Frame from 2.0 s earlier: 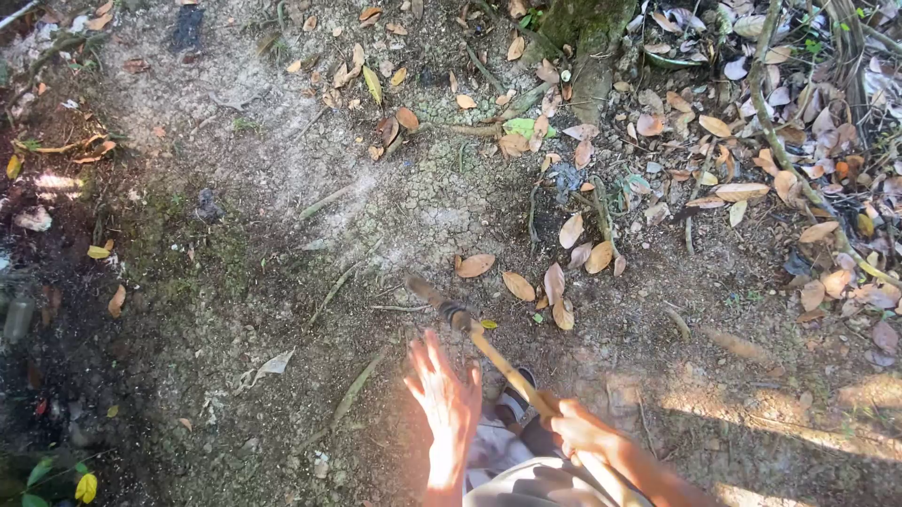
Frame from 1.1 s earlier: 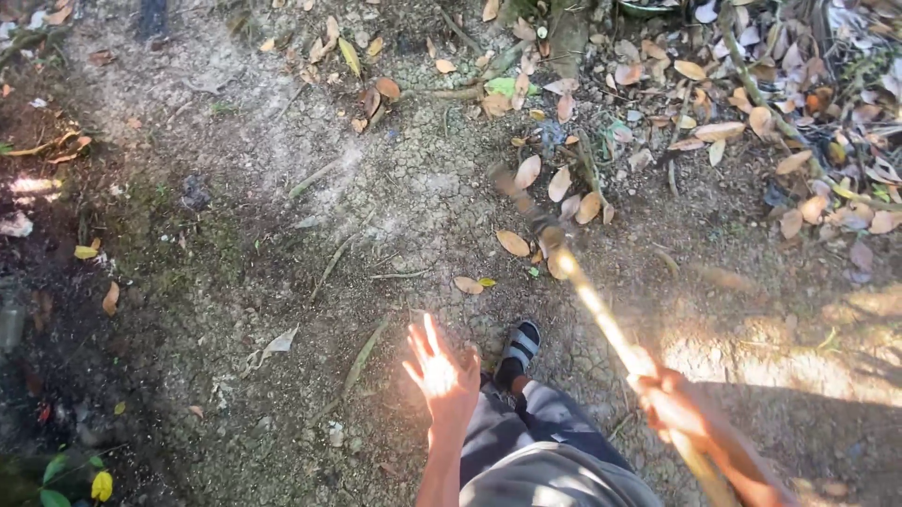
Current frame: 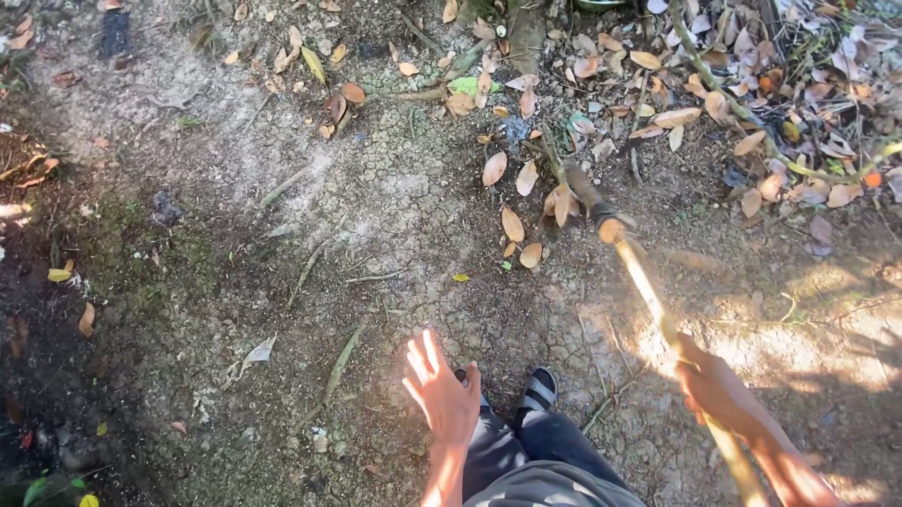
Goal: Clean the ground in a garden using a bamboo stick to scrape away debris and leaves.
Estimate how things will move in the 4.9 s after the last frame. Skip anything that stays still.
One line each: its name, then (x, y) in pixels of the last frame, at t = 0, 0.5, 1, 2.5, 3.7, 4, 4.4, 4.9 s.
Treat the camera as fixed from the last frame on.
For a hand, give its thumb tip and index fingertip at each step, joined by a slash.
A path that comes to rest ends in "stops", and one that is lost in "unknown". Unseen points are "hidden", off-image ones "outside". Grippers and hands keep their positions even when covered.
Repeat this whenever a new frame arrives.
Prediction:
bamboo stick with bound scraping tip: (662, 318) (537, 415) (674, 376) (741, 364) (717, 343) (729, 309) (596, 277) (664, 210)
pale beige dry leaf: (527, 177) (527, 177) (527, 177) (527, 177) (527, 177) (527, 177) (527, 177) (537, 160)
pinkish dry leaf: (495, 169) (495, 169) (495, 169) (495, 169) (495, 169) (495, 169) (495, 169) (522, 121)
yellow-tan oval leaf: (562, 206) (562, 206) hidden (667, 244) (655, 226) stops
orange-brown oval leaf: (512, 224) (512, 224) (551, 241) hidden hidden hidden hidden hidden
left hand: (474, 364)/(423, 332) (474, 378)/(426, 342) (466, 410)/(415, 377) (498, 420)/(471, 387) (509, 335)/(475, 298) (496, 294)/(465, 256) (494, 270)/(457, 237) (507, 250)/(467, 225)
right hand: (674, 364)/(676, 338) (562, 446)/(549, 424) (681, 387)/(673, 405) (742, 394)/(740, 404) (724, 368)/(732, 378) (726, 353)/(724, 345) (619, 286)/(624, 309) (677, 227)/(664, 212)

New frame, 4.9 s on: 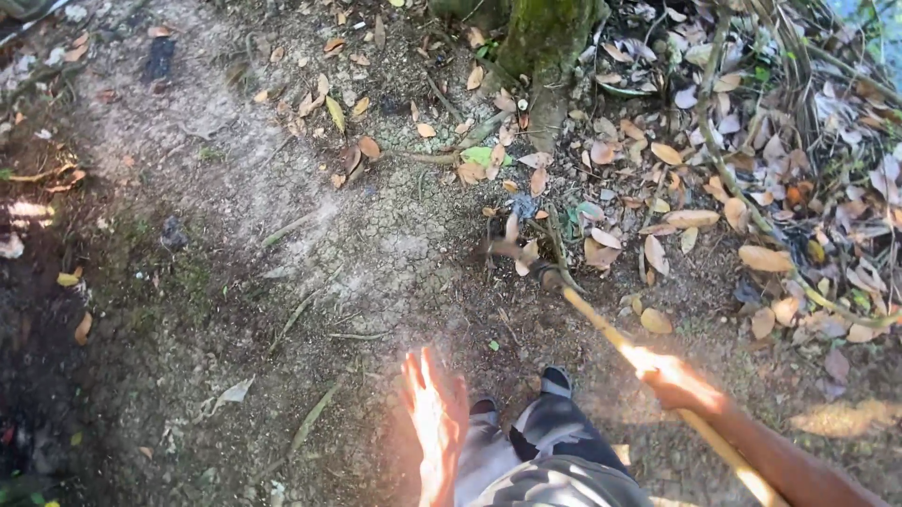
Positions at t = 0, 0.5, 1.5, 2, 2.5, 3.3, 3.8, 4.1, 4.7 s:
bamboo stick with bound scraping tip: (631, 352) (627, 271) (594, 242) (542, 225) (546, 238) (544, 268) (658, 222) (622, 206) (642, 168)
bright green leaf: (481, 155) (481, 155) (551, 135) (584, 131) stops
pinkish dry leaf: (512, 228) (531, 223) (550, 218) stops
left hand: (459, 380)/(422, 350) (500, 328)/(460, 299) (427, 224)/(401, 192) (464, 198)/(443, 162) (425, 201)/(393, 172) (486, 216)/(457, 181) (508, 210)/(476, 178) (532, 199)/(498, 166) (498, 221)/(456, 195)
right hand: (642, 374)/(633, 353) (645, 277)/(654, 303) (582, 248)/(578, 249) (552, 227)/(541, 240) (543, 251)/(547, 242) (586, 286)/(571, 275) (660, 247)/(653, 237) (631, 209)/(628, 229) (632, 172)/(626, 171)

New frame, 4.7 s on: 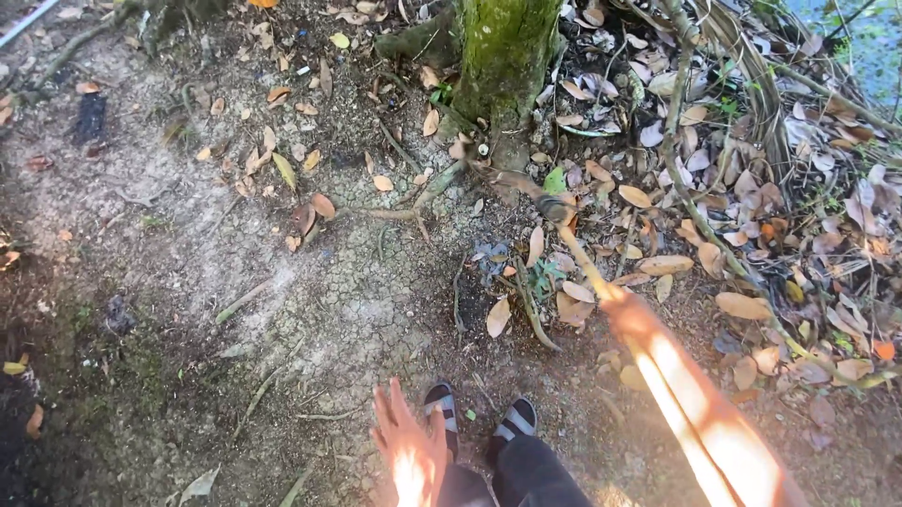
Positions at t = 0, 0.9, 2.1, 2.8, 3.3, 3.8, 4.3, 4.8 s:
bamboo stick with bound scraping tip: (606, 296) (604, 329) (536, 452) (747, 362) (745, 413) (742, 355) (768, 481) outside
bright green leaf: (555, 182) (555, 182) (555, 182) (619, 197) (613, 181) stops
left hand: (438, 409)/(388, 380) (470, 399)/(426, 365) (460, 425)/(420, 383) (555, 431)/(505, 399) (651, 441)/(605, 408) (625, 486)/(571, 461) (636, 499)/(582, 471) outside
right hand: (595, 303)/(590, 296) (610, 344)/(605, 332) (568, 458)/(546, 442) (763, 383)/(758, 389) (776, 436)/(752, 426) (766, 377)/(751, 379) outside/(781, 505) outside

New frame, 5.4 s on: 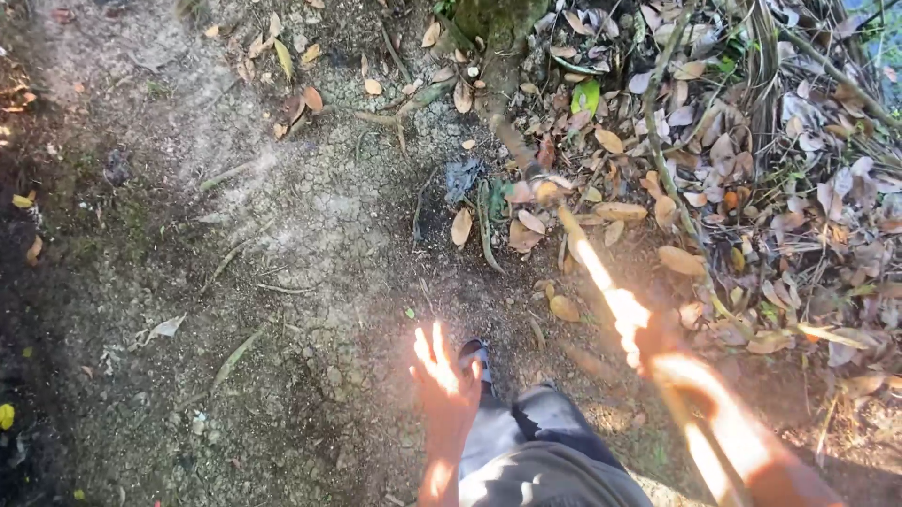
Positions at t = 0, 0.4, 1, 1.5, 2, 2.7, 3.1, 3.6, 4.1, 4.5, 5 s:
bamboo stick with bound scraping tip: (612, 293) (564, 349) (649, 486) (571, 486) (691, 496) outside outside outside outside (821, 485) (853, 445)
pale beige dry leaf: (461, 227) (468, 245) (510, 350) (675, 374) stops
yellow-tan oval leaf: (564, 307) (564, 307) (564, 307) (564, 307) (564, 307) (564, 307) (593, 329) (661, 380) (719, 433) (723, 412) (619, 214)
left hand: (454, 363)/(433, 326) (468, 376)/(427, 341) (506, 452)/(457, 421) outside/(475, 469) outside outside outside outside outside outside outside
right hand: (623, 316)/(619, 326) (587, 363)/(581, 359) outside/(660, 487) (575, 504)/outside outside/(683, 497) outside outside outside outside outside/(804, 471) (861, 485)/(845, 463)

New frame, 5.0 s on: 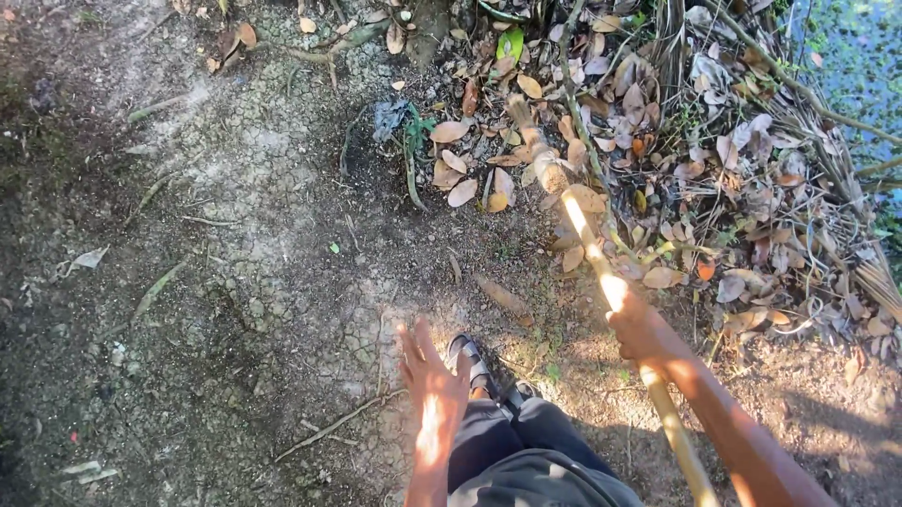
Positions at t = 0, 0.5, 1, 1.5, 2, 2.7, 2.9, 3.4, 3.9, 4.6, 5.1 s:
bamboo stick with bound scraping tip: (612, 284) (520, 329) (702, 303) (618, 353) (662, 275) (547, 304) (528, 279) (592, 163) (516, 175) (643, 111) (574, 188)
pinkish dry leaf: (448, 131) (448, 131) (448, 131) (448, 131) (448, 131) (448, 131) (448, 131) (438, 83) (443, 90) stops
yellow-tan oval leaf: (498, 201) (498, 201) (498, 201) (498, 201) (498, 201) (498, 201) (498, 201) (498, 201) (498, 201) (498, 201) (503, 6)
left hand: (464, 354)/(416, 320) (454, 358)/(407, 323) (478, 340)/(433, 305) (500, 327)/(451, 287) (471, 342)/(422, 304) (439, 299)/(391, 262) (432, 290)/(384, 259) (435, 250)/(384, 226) (460, 198)/(416, 166) (491, 193)/(454, 155) (489, 198)/(451, 155)
right hand: (609, 314)/(608, 304) (518, 342)/(516, 322) (698, 313)/(688, 329) (627, 380)/(621, 351) (646, 295)/(644, 286) (550, 317)/(543, 291) (536, 294)/(528, 273) (560, 224)/(555, 214) (549, 180)/(552, 179) (624, 140)/(625, 136) (592, 199)/(583, 207)

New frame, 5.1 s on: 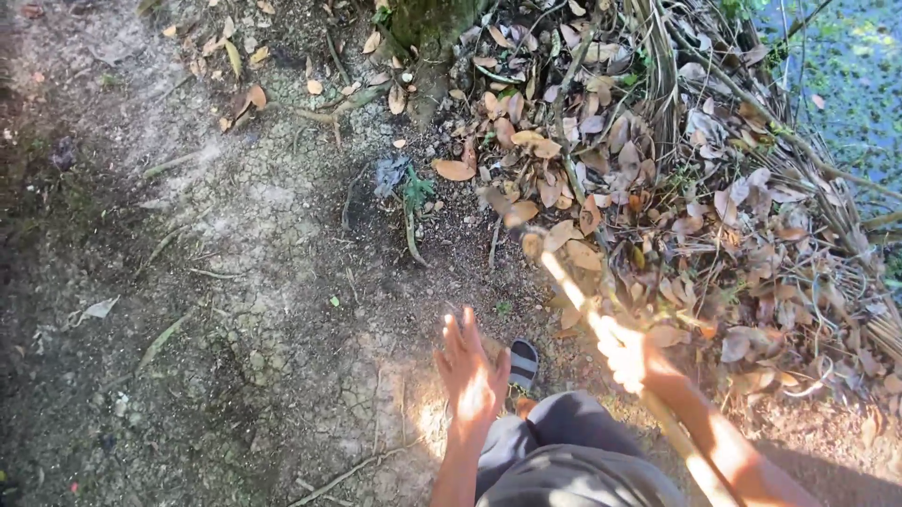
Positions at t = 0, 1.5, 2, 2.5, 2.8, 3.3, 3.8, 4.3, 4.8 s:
bamboo stick with bound scraping tip: (595, 318) (658, 447) (581, 416) (508, 320) (547, 209) (545, 165) (399, 47) (213, 57) (209, 66)
pinkish dry leaf: (452, 169) (452, 169) (452, 169) (452, 169) (458, 139) hidden hidden hidden hidden
left hand: (507, 353)/(466, 310) (491, 444)/(454, 394) (447, 422)/(400, 381) (362, 363)/(305, 339) (373, 268)/(319, 239) (373, 210)/(322, 192) (284, 176)/(231, 162) (95, 105)/(30, 92) (55, 53)/(5, 42)
right hand: (616, 333)/(606, 341) (656, 490)/(660, 465) (578, 445)/(579, 417) (507, 308)/(499, 295) (550, 235)/(542, 225) (543, 173)/(549, 166) (399, 72)/(403, 60) (211, 63)/(219, 61) (207, 69)/(212, 73)

